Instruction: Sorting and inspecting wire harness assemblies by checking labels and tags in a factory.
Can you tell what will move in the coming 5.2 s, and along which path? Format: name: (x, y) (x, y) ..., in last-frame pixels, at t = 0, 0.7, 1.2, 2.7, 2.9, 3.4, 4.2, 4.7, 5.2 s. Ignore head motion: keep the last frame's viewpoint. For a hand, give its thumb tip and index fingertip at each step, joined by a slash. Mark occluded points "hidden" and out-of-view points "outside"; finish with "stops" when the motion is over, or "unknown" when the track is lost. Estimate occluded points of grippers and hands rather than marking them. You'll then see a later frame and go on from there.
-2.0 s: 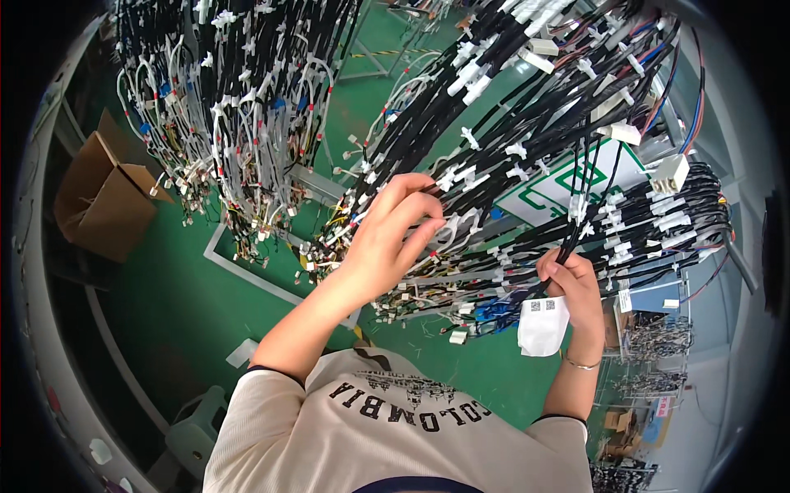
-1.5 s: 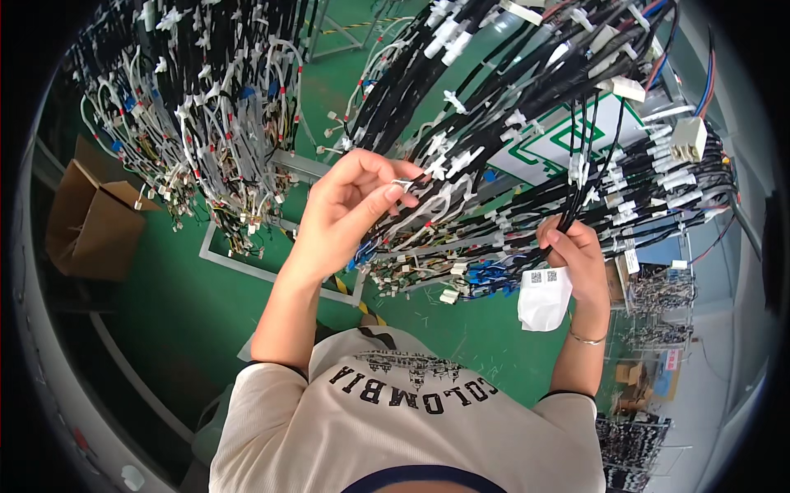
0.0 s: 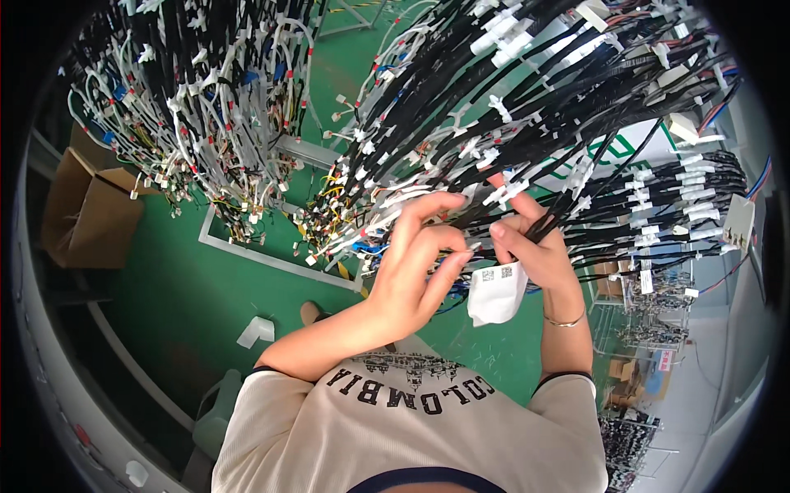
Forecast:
white label backing sheet: (496, 293) (494, 282) (580, 337) (609, 289) (615, 283) (605, 298) (569, 253) (510, 252) (545, 320)
black wire harness bundle with blue connectors: (541, 228) (526, 208) (581, 282) (587, 266) (593, 254) (573, 280) (544, 250) (472, 268) (537, 276)
single wire harness with blue and white connectors: (397, 237) (371, 255) (412, 342) (445, 373) (438, 366) (451, 363) (446, 371) (416, 365) (409, 357)
small QR code sticker: (475, 249) (357, 276) (425, 351) (466, 372) (462, 361) (471, 359) (460, 381) (437, 368) (435, 352)
small QR code sticker: (488, 275) (480, 261) (571, 326) hidden hidden hidden hidden (506, 224) hidden
left hand: (463, 255)/(460, 244) (356, 283)/(348, 272) (423, 352)/(422, 344) (455, 374)/(468, 367) (460, 364)/(470, 355) (476, 360)/(486, 352) (454, 392)/(456, 372) (440, 377)/(422, 363) (438, 364)/(421, 345)
right hand: (494, 229)/(488, 176) (469, 220)/(459, 219) (554, 306)/(518, 292) (595, 228)/(571, 230) (610, 222)/(585, 226) (608, 255)/(552, 240) (536, 205)/(508, 209) (497, 209)/(474, 219) (522, 281)/(506, 293)

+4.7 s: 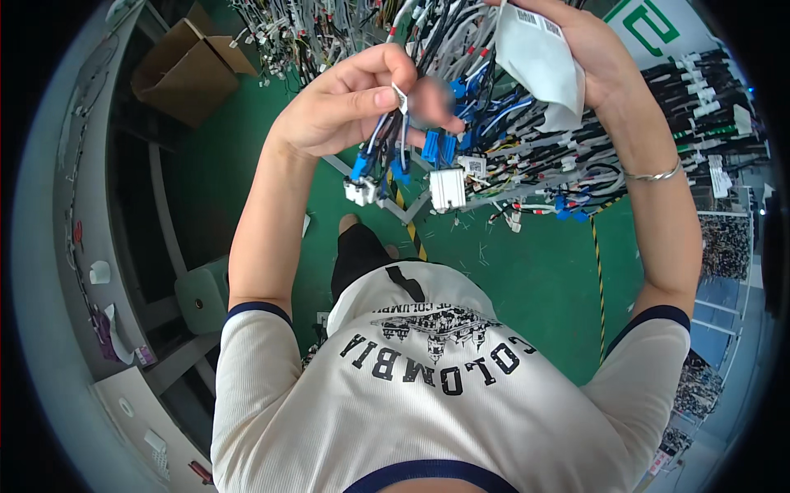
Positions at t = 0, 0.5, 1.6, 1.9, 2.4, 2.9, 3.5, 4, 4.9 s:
white label backing sheet: (539, 62) (582, 158) (473, 161) (473, 154) (473, 147) (480, 149) (476, 143) (475, 140) (463, 141)
black wire harness bundle with blue connectors: (494, 68) (566, 74) (494, 89) (497, 91) (496, 87) (500, 79) (498, 79) (499, 79) (491, 79)
single wire harness with blue and white connectors: (389, 136) (381, 111) (428, 83) (434, 75) (433, 71) (431, 69) stops
small QR code sticker: (400, 99) (401, 61) (441, 89) (442, 91) (439, 85) (434, 84) (432, 84) (433, 83) (427, 76)
small QR code sticker: (527, 17) hidden (453, 136) (452, 129) (453, 128) (459, 129) (456, 125) (455, 124) (445, 119)
left hand: (393, 89)/(386, 95) (393, 56)/(392, 62) (430, 109)/(417, 94) (436, 99)/(427, 88) (433, 89)/(424, 82) (428, 89)/(416, 86) (428, 90)/(417, 82) (423, 92)/(414, 82) (423, 91)/(413, 77)
right hand: outside/(490, 1) (544, 67)/(529, 96) (451, 98)/(441, 96) (448, 107)/(444, 101) (445, 105)/(439, 97) (452, 86)/(439, 94) (450, 90)/(438, 94) (449, 90)/(437, 94) (438, 95)/(433, 88)

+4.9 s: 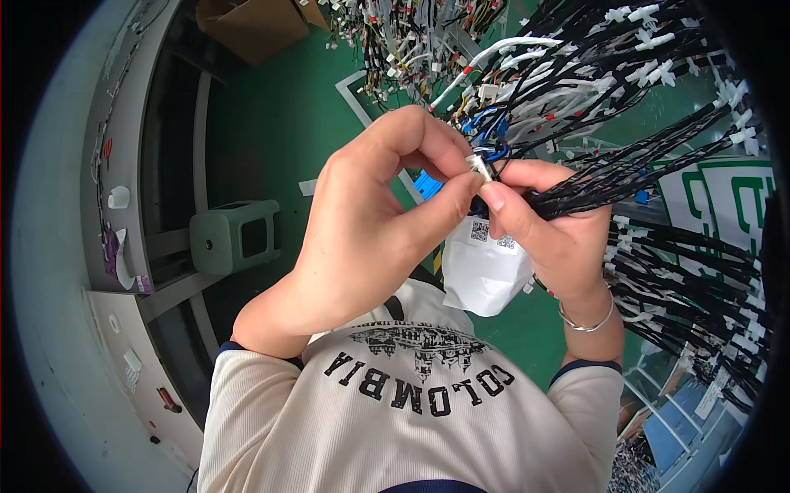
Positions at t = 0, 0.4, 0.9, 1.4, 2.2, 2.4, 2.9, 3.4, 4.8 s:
white label backing sheet: (486, 266) (487, 269) (560, 318) (565, 339) (554, 336) (554, 338) (558, 346) (510, 321) (519, 251)
black wire harness bundle with blue connectors: (553, 201) (553, 200) (619, 246) (611, 265) (574, 280) (575, 275) (574, 250) (559, 229) (607, 270)
single wire harness with blue and white connectors: (489, 141) (494, 144) (468, 120) (494, 131) stops
small QR code sticker: (480, 169) (484, 171) (386, 141) hidden hidden hidden hidden hidden hidden
small QR code sticker: (479, 230) (482, 231) (556, 292) (564, 317) (562, 325) (562, 327) (559, 326) (509, 290) (554, 230)
left hand: (468, 189)/(461, 171) (485, 186)/(478, 132) (391, 141)/(398, 123) (435, 201)/(469, 161) (445, 311)/(447, 281) (431, 283)/(441, 250) (409, 195)/(438, 195) (497, 306)/(479, 247) (551, 204)/(561, 164)
right hand: (484, 198)/(482, 182) (494, 193)/(488, 184) (583, 246)/(567, 236) (607, 264)/(579, 264) (617, 266)/(585, 256) (608, 278)/(572, 234) (589, 259)/(551, 193) (559, 232)/(541, 202) (546, 264)/(548, 251)

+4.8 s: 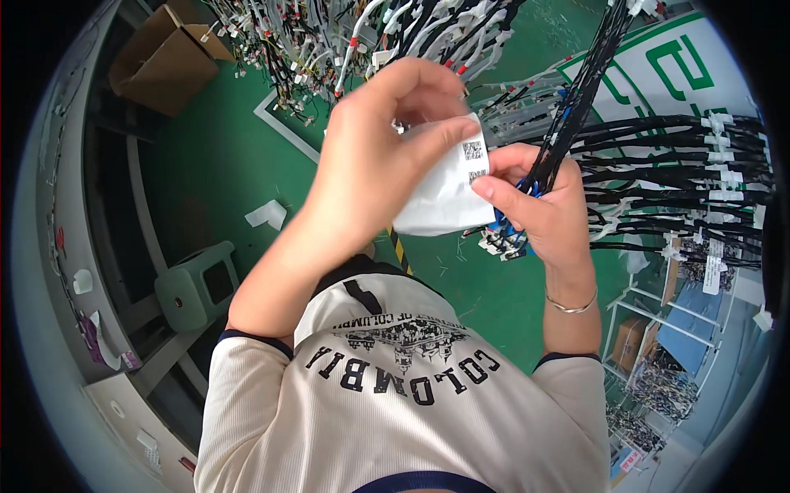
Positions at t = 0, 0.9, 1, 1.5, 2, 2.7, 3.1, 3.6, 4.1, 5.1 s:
white label backing sheet: (444, 182) (451, 175) (448, 179) (415, 108) (399, 123) (306, 180) (519, 329) (485, 283) (463, 253) (480, 233)
black wire harness bundle with blue connectors: (543, 173) (535, 168) (528, 165) (499, 156) (476, 152) (517, 145) (467, 128) (447, 165) (442, 145) (414, 156)
small QR code sticker: (472, 150) (461, 155) (455, 154) (396, 247) (360, 257) (346, 230) (464, 385) (321, 343) (276, 198) (262, 197)
left hand: (458, 125)/(453, 84) (444, 149)/(448, 139) (436, 139)/(437, 131) (385, 252)/(383, 242) (351, 264)/(351, 252) (330, 236)/(330, 228) (459, 377)/(466, 378) (300, 324)/(308, 327) (267, 179)/(281, 190) (247, 186)/(262, 180)
right hand: (478, 188)/(477, 176) (466, 172)/(462, 155) (464, 171)/(461, 154) (475, 110)/(466, 111) (456, 144)/(445, 125) (484, 147)/(481, 130) (415, 129)/(422, 127) (411, 165)/(397, 140) (412, 158)/(418, 160) (343, 207)/(341, 169)

